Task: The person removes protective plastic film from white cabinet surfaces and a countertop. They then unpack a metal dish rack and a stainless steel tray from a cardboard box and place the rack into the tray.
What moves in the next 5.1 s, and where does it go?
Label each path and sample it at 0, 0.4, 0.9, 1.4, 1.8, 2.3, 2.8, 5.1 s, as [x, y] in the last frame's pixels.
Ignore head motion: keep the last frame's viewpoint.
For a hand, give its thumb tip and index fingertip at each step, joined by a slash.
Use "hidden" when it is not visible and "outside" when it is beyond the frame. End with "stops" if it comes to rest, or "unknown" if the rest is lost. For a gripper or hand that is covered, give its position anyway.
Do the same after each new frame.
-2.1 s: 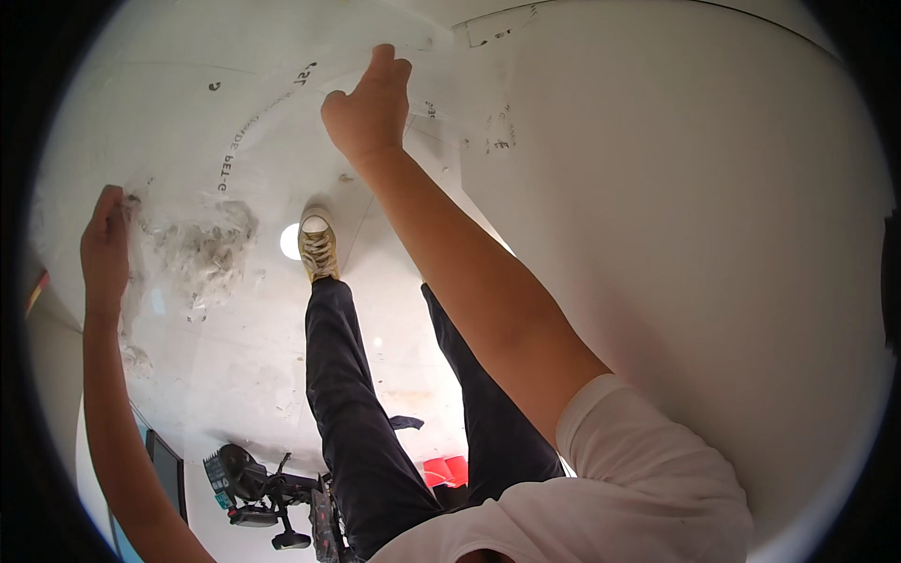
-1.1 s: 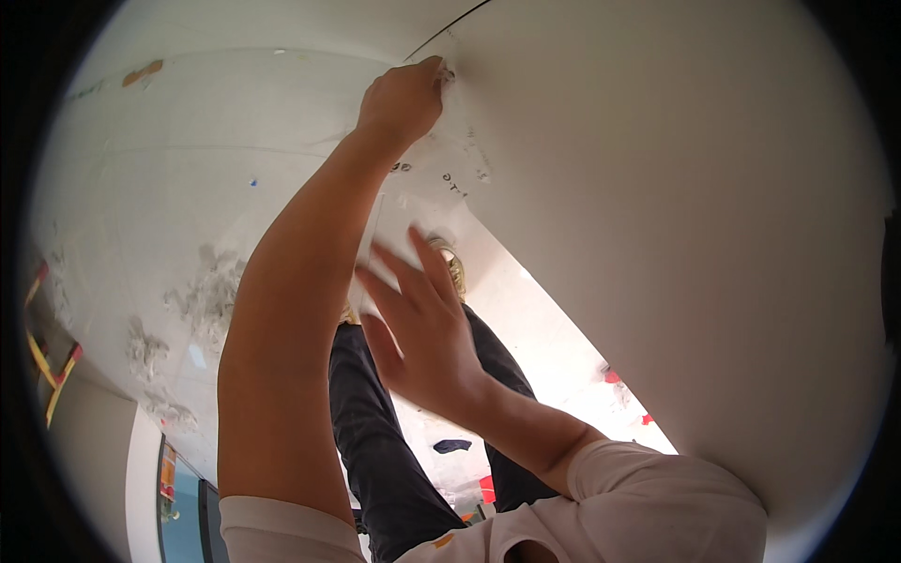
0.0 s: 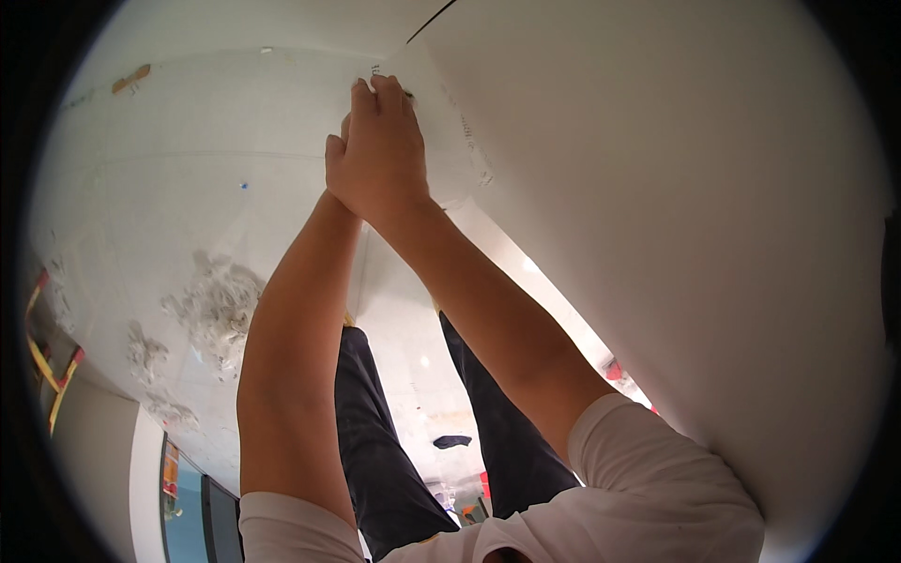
clear printed protective film: [429, 127] [407, 135] [381, 133] [349, 166] [326, 223] [327, 226] [297, 233] [342, 437]
left hand: [403, 118]/[410, 105] [376, 107]/[382, 94] [350, 111]/[351, 103] [289, 165]/[290, 156] [253, 226]/[257, 224] [239, 251]/[242, 251] [216, 331]/[221, 332] [349, 438]/[346, 418]
right hand: [344, 132]/[366, 85] [404, 184]/[432, 138] [374, 182]/[388, 139] [310, 213]/[305, 182] [378, 246]/[388, 209] [383, 181]/[409, 137] [350, 176]/[360, 134] [410, 471]/[407, 463]

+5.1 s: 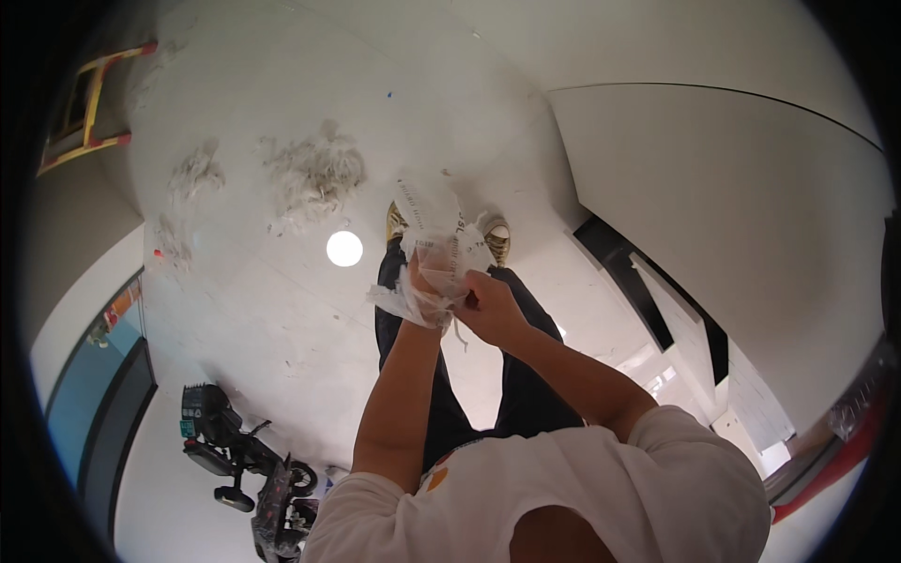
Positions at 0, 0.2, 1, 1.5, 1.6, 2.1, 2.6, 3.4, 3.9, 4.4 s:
clear printed protective film: [434, 251] [463, 268] [416, 385] [385, 406] [315, 444] [251, 451] hidden hidden hidden hidden
left hand: [442, 251]/[446, 240] [446, 268]/[450, 247] [397, 392]/[421, 374] [333, 450]/[289, 376] [348, 458]/[323, 420] [241, 436]/[243, 403] [192, 177]/[204, 148] [668, 303]/[692, 264] unknown
right hand: [459, 307]/[464, 295] [517, 273]/[534, 270] [425, 412]/[451, 382] [386, 430]/[419, 393] [316, 476]/[321, 430] [290, 496]/[276, 463] [599, 550]/[611, 534] [797, 495]/[803, 490] unknown

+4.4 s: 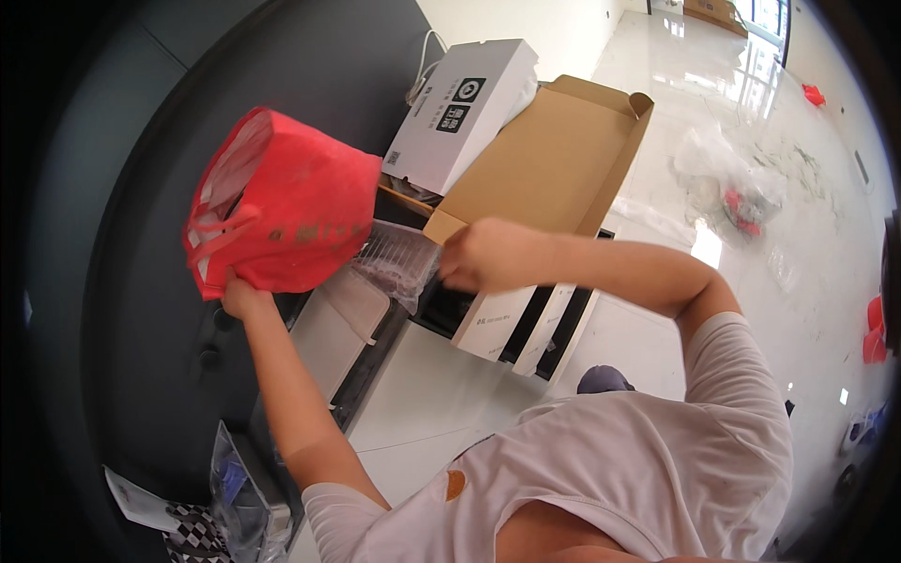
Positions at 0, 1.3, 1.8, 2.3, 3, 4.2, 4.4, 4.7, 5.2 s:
red fabric bag: [282, 204] [289, 163] [244, 202] [239, 273] [293, 213] [296, 316] stops
white cardboard box insert: [459, 113] [478, 99] [427, 71] [475, 109] [469, 114] [474, 106] [474, 106] [474, 106] hidden
large green and yellow cardboard box: [521, 158] [521, 158] [521, 158] [521, 158] [521, 158] [528, 162] [537, 152] [538, 91] [443, 124]
left hand: [226, 260]/[225, 256] [204, 157]/[196, 163] [149, 232]/[140, 237] [131, 283]/[123, 289] [223, 222]/[215, 224] [422, 202]/[402, 163] [460, 176]/[459, 136] [430, 170]/[450, 142] [326, 187]/[328, 191]
right hand: [456, 279]/[462, 276] [496, 105]/[491, 102] [457, 83]/[441, 54] [596, 184]/[550, 168] [511, 95]/[524, 110] [622, 207]/[606, 186] [619, 191]/[616, 186] [566, 81]/[570, 75] [389, 53]/[390, 41]

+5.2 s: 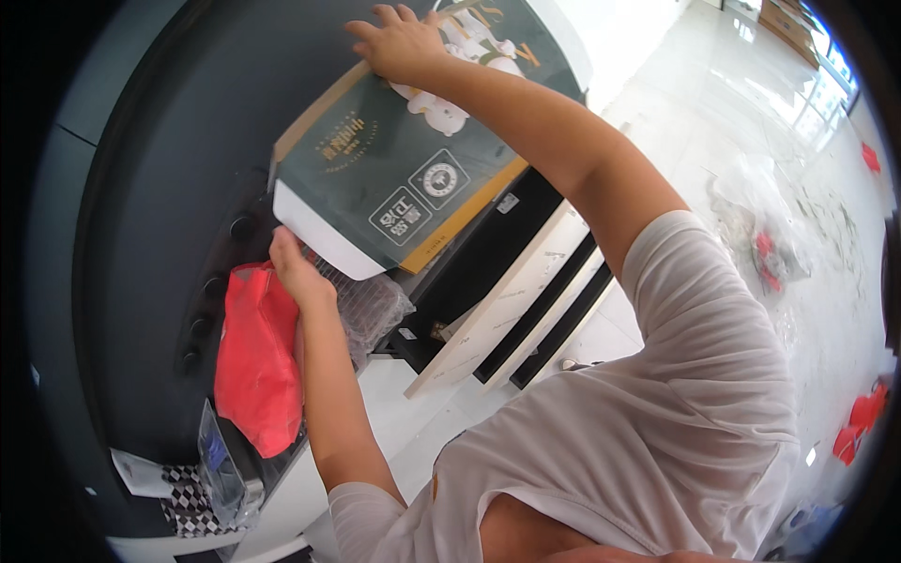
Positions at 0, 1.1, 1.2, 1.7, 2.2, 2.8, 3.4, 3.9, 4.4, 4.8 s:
large green and yellow cardboard box: [422, 148] [462, 144] [463, 141] [462, 126] [462, 119] [458, 117] [439, 136] [436, 143] stops
small green and yellow box: [592, 99] [592, 99] [592, 99] [592, 99] [562, 78] [567, 59] [424, 57] [418, 74] [415, 87] [415, 87]
metal wire dish rack: [359, 303] [359, 303] [359, 303] [359, 303] [359, 303] [359, 303] [359, 303] [359, 303] [317, 295] [315, 317]
clear plastic wrapping bag: [359, 303] [359, 303] [359, 303] [359, 303] [359, 303] [359, 303] [359, 303] [359, 303] [317, 295] [315, 317]
left hand: [277, 231]/[286, 222] [408, 187]/[384, 169] [404, 204]/[380, 174] [441, 168]/[411, 137] [433, 175]/[408, 145] [423, 172]/[396, 160] [430, 156]/[403, 153] [405, 290]/[388, 281] [385, 353]/[367, 331] [295, 402]/[255, 389]
right hand: [354, 48]/[359, 27] [505, 148]/[515, 162] [491, 147]/[510, 156] [499, 125]/[504, 123] [557, 88]/[571, 83] [563, 75]/[581, 62] [440, 74]/[451, 41] [424, 75]/[431, 47] [401, 297]/[398, 279] [397, 288]/[405, 285]

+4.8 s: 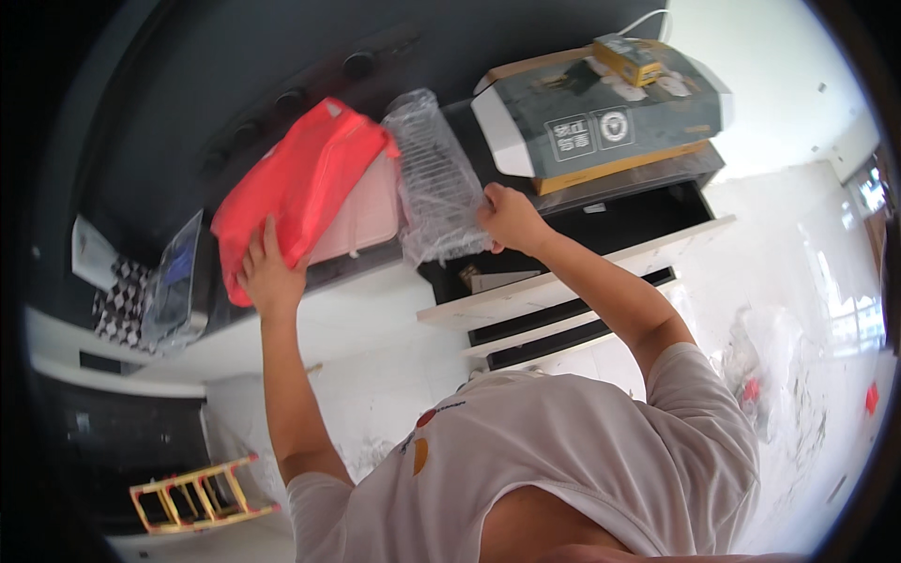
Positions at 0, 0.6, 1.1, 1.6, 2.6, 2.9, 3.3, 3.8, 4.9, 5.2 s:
metal wire dish rack: [435, 179] [443, 203] [383, 202] [387, 335] [321, 469] [311, 463] [301, 416] [324, 467] [181, 375] [174, 289]
clear plastic wrapping bag: [435, 179] [442, 203] [382, 199] [376, 304] [328, 474] [344, 507] hidden hidden hidden hidden
left hand: [301, 257]/[270, 221] [299, 229]/[276, 203] [372, 233]/[359, 212] [364, 362]/[351, 342] [321, 536]/[325, 533] outside outside [326, 493]/[318, 482] [183, 401]/[181, 393] [159, 312]/[162, 302]
right hand: [484, 211]/[490, 213] [520, 252]/[515, 238] [471, 295]/[479, 288] [391, 257]/[372, 251] [290, 423]/[298, 411] [267, 425]/[279, 414] [279, 379]/[294, 373] [272, 432]/[289, 422] [214, 304]/[211, 308] [212, 325]/[209, 322]

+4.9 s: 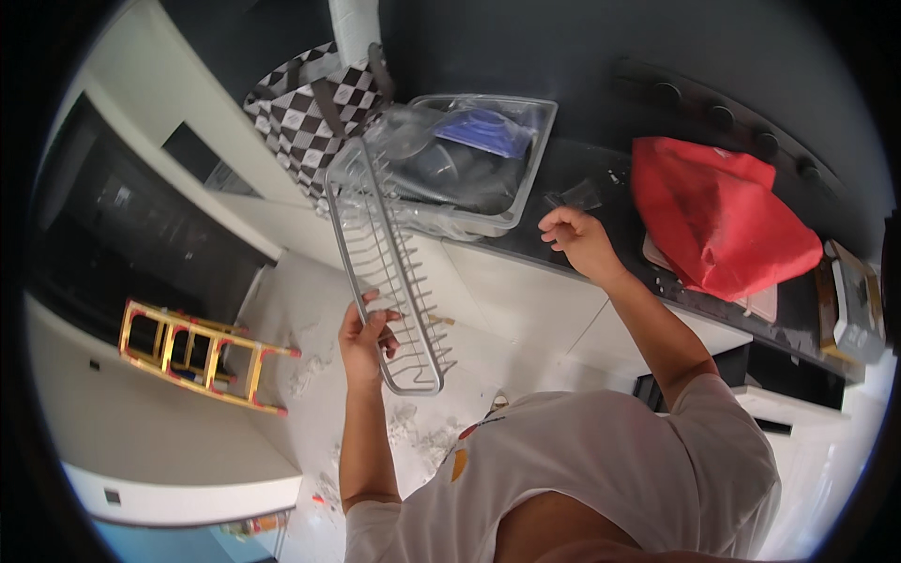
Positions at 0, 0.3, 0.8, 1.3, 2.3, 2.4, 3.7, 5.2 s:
red fabric bag: [721, 214] [721, 214] [721, 214] [735, 202] [697, 171] [694, 170] [763, 321] [792, 299]
metal wire dish rack: [386, 267] [458, 152] [486, 154] [507, 151] stops
white and steel cutting board: [746, 298] [746, 298] [746, 298] [746, 298] [745, 257] [745, 258] outside outside
left hand: [380, 310]/[376, 294] [427, 163]/[429, 153] [449, 133]/[440, 122] [678, 226]/[686, 184] [624, 174]/[622, 176] [620, 171]/[619, 173] [714, 328]/[750, 319] outside
right hand: [551, 228]/[542, 228] [554, 257]/[551, 249] [743, 302]/[734, 303] [707, 245]/[708, 229] [784, 281]/[769, 277] [782, 285]/[767, 279] outside outside

